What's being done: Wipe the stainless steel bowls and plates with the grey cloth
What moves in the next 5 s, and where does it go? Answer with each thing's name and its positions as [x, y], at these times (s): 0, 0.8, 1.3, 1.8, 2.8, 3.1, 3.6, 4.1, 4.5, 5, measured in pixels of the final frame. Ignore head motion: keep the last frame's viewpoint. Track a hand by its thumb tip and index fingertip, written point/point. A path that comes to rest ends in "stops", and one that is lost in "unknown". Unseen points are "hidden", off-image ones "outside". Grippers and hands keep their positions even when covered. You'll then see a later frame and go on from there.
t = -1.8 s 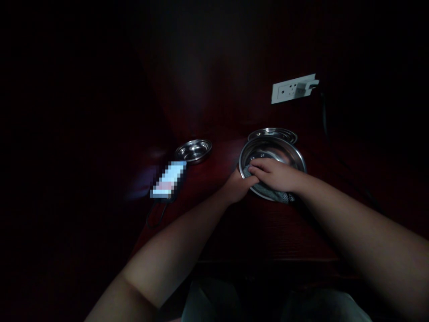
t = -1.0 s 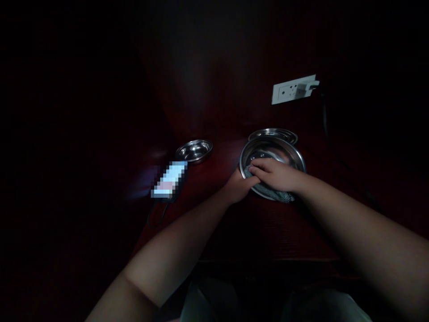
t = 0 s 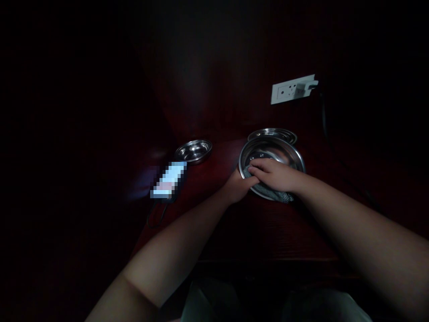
grey cloth: [269, 190] [270, 189] [271, 190] [270, 190] [267, 188] [267, 187] [263, 188] [264, 183] [265, 160] [264, 178]
left hand: [263, 178]/[266, 165] [264, 178]/[267, 166] [264, 179]/[266, 167] [263, 179]/[265, 166] [261, 175]/[260, 158] [260, 175]/[256, 156] [249, 168]/[254, 168] [252, 163]/[256, 160] [252, 169]/[254, 161] [248, 168]/[252, 163]
right hand: [248, 170]/[254, 177] [249, 170]/[254, 177] [249, 171]/[251, 178] [249, 171]/[253, 178] [249, 166]/[255, 174] [250, 166]/[255, 173] [253, 184]/[249, 182] [250, 175]/[244, 170] [259, 163]/[258, 154] [264, 178]/[253, 175]

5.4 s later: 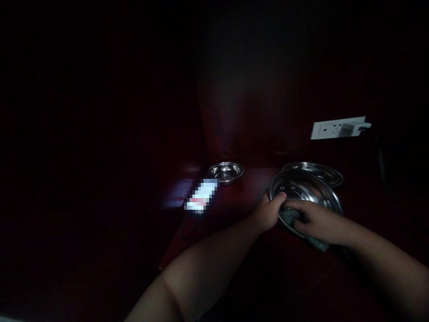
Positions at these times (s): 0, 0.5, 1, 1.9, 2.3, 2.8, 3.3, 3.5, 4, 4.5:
large stainless steel bowl: [306, 206] [283, 186] [285, 186] [283, 187] [290, 193] [292, 202] [282, 185] [277, 183] [282, 186] [290, 193]
grey cloth: [302, 225] [315, 187] [330, 184] [325, 207] [334, 209] [340, 212] [317, 204] [319, 202] [317, 202] [320, 206]
left hand: [285, 193]/[286, 188] [270, 190]/[267, 181] [270, 192]/[266, 178] [269, 190]/[265, 176] [269, 195]/[274, 187] [270, 197]/[279, 199] [277, 193]/[261, 174] [274, 191]/[257, 176] [278, 200]/[259, 179] [277, 208]/[269, 185]
right hand: [296, 221]/[280, 217] [316, 189]/[316, 185] [326, 184]/[330, 182] [309, 186]/[306, 184] [313, 185]/[311, 185] [310, 191]/[310, 192] [306, 185]/[305, 188] [313, 181]/[309, 181] [307, 186]/[307, 185] [310, 187]/[314, 187]

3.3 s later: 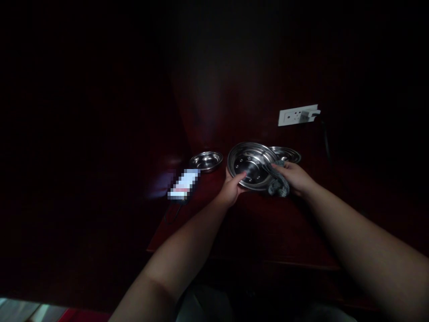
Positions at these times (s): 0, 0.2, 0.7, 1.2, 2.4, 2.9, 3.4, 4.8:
large stainless steel bowl: [252, 167] [249, 166] [253, 168] [260, 173] [260, 188] [259, 186] [258, 186] [267, 199]
grey cloth: [279, 180] [280, 178] [278, 178] [282, 181] [289, 192] [284, 190] [286, 191] [289, 196]
left hand: [247, 174]/[235, 160] [245, 172]/[232, 162] [249, 180]/[234, 164] [248, 187]/[243, 169] [239, 182]/[246, 182] [239, 169]/[249, 173] unknown
right hand: [271, 165]/[270, 167] [275, 161]/[273, 161] [271, 166]/[272, 165] [275, 166]/[278, 166] [272, 178]/[270, 177] [269, 177]/[267, 176] [269, 179]/[267, 178] [267, 182]/[265, 185]

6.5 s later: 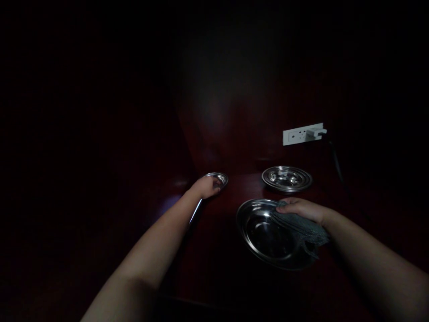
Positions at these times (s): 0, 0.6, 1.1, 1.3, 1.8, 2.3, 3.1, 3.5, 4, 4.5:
large stainless steel bowl: [274, 234] [274, 235] [275, 235] [275, 236] [275, 236] [267, 214] [264, 199] [267, 205] [266, 204] [262, 201]
grey cloth: [302, 230] [302, 229] [304, 230] [304, 229] [304, 229] [297, 218] [289, 208] [292, 212] [290, 211] [286, 205]
left hand: [221, 190]/[222, 186] [216, 194]/[217, 193] [214, 194]/[215, 193] [215, 193]/[215, 193] [214, 193]/[215, 193] [231, 181]/[230, 179] [255, 213]/[247, 191] [253, 216]/[248, 192] [255, 212]/[247, 191] [252, 209]/[243, 188]
right hand: [276, 210]/[275, 212] [277, 210]/[276, 212] [277, 210]/[277, 213] [277, 209]/[276, 213] [277, 210]/[277, 213] [277, 201]/[274, 202] [278, 191]/[279, 192] [277, 196]/[279, 195] [277, 194]/[278, 194] [281, 194]/[283, 193]

